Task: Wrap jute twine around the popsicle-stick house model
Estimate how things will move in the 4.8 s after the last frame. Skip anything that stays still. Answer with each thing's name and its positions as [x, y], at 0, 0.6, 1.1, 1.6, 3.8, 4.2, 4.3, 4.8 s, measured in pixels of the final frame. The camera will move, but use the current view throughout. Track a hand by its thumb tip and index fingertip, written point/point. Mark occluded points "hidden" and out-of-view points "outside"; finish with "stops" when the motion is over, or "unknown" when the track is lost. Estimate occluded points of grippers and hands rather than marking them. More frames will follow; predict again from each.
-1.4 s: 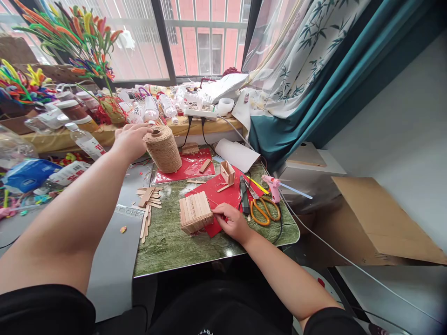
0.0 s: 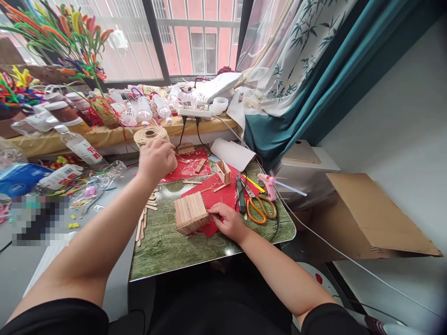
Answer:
jute twine spool: [153, 142] [163, 152] [167, 151] [162, 151] [168, 148] stops
left hand: [177, 155]/[176, 149] [159, 147]/[158, 137] [155, 148]/[160, 137] [150, 148]/[153, 136] [144, 143]/[142, 131] [162, 157]/[162, 159] [164, 159]/[164, 161] [169, 169]/[168, 169]

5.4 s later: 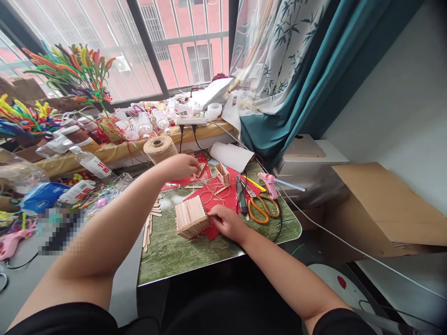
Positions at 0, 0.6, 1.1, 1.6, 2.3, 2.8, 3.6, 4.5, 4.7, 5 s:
jute twine spool: [161, 152] [161, 157] [161, 160] [158, 161] [163, 163] [167, 161] hidden [163, 155] stops
loose jute twine strand: [211, 193] [209, 192] [208, 192] [209, 192] [209, 192] [207, 192] [199, 194] [206, 190] stops

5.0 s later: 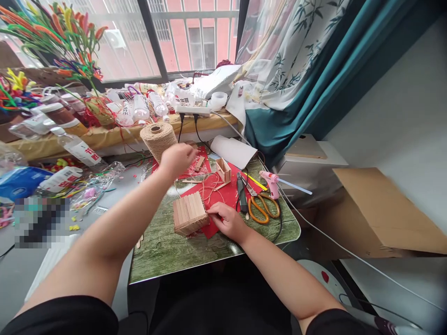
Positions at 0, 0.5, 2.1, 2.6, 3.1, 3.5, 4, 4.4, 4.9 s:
left hand: [194, 152]/[190, 155] [149, 147]/[150, 133] [155, 144]/[141, 132] [140, 146]/[136, 139] unknown

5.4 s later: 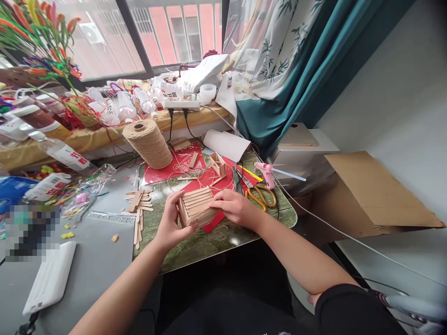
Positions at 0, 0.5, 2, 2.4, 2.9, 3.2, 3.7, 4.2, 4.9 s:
popsicle-stick house model: [197, 207] [190, 214] [193, 208] [196, 206] [194, 209] [193, 209] [200, 207] stops
left hand: [198, 222]/[184, 193] [184, 229]/[174, 206] [201, 221]/[195, 187] [203, 221]/[185, 195] [195, 226]/[180, 203] [193, 226]/[178, 202] [209, 214]/[200, 186] [207, 215]/[198, 186] [197, 225]/[186, 197]
right hand: [220, 207]/[207, 207] [212, 211]/[200, 211] [208, 214]/[201, 214] [209, 214]/[199, 217] [212, 209]/[202, 212] [215, 207]/[204, 210] [214, 206]/[207, 207] [214, 208]/[211, 208] [210, 215]/[202, 218]

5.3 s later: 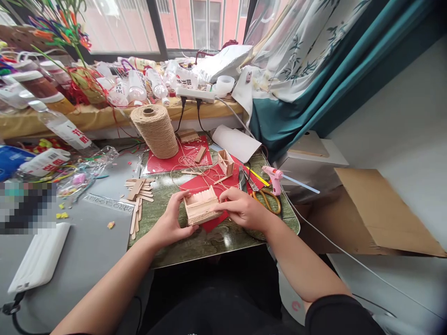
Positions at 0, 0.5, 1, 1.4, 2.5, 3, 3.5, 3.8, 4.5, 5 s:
popsicle-stick house model: [203, 207] [208, 206] [210, 205] [212, 202] [199, 203] [202, 202] [208, 203] [207, 203] [202, 202] [197, 206]
left hand: [195, 224]/[190, 193] [215, 221]/[210, 188] [216, 215]/[213, 201] [211, 219]/[206, 203] [191, 223]/[199, 216] [198, 216]/[203, 213] [217, 217]/[219, 190] [214, 216]/[214, 184] [196, 215]/[187, 182] [191, 218]/[190, 202]
right hand: [226, 208]/[213, 211] [227, 209]/[218, 208] [227, 210]/[222, 208] [226, 210]/[215, 212] [221, 211]/[212, 210] [223, 211]/[217, 210] [220, 213]/[219, 213] [219, 214]/[216, 214] [224, 206]/[210, 206] [217, 205]/[205, 206]

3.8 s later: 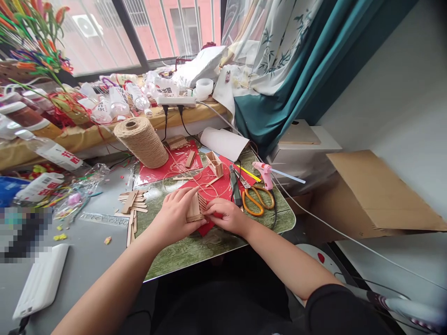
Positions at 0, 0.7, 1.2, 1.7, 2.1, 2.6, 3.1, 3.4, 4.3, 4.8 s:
popsicle-stick house model: [195, 207] [189, 208] [184, 212] [185, 212] [185, 212] [192, 209] [192, 207] [189, 211] [184, 212] [189, 212]
loose jute twine strand: [203, 178] [197, 178] [192, 179] [193, 180] stops
left hand: [204, 220]/[200, 189] [184, 222]/[173, 190] [180, 225]/[176, 209] [180, 225]/[184, 217] [183, 223]/[184, 219] [200, 220]/[195, 189] [197, 222]/[181, 188] [191, 227]/[178, 197] [185, 227]/[192, 221] [186, 226]/[192, 222]
right hand: [208, 217]/[205, 217] [211, 209]/[196, 211] [203, 209]/[191, 211] [207, 211]/[194, 210] [208, 210]/[201, 210] [207, 210]/[201, 210] [202, 212]/[194, 213] [200, 217]/[191, 220] [204, 219]/[190, 221] [212, 215]/[202, 213]

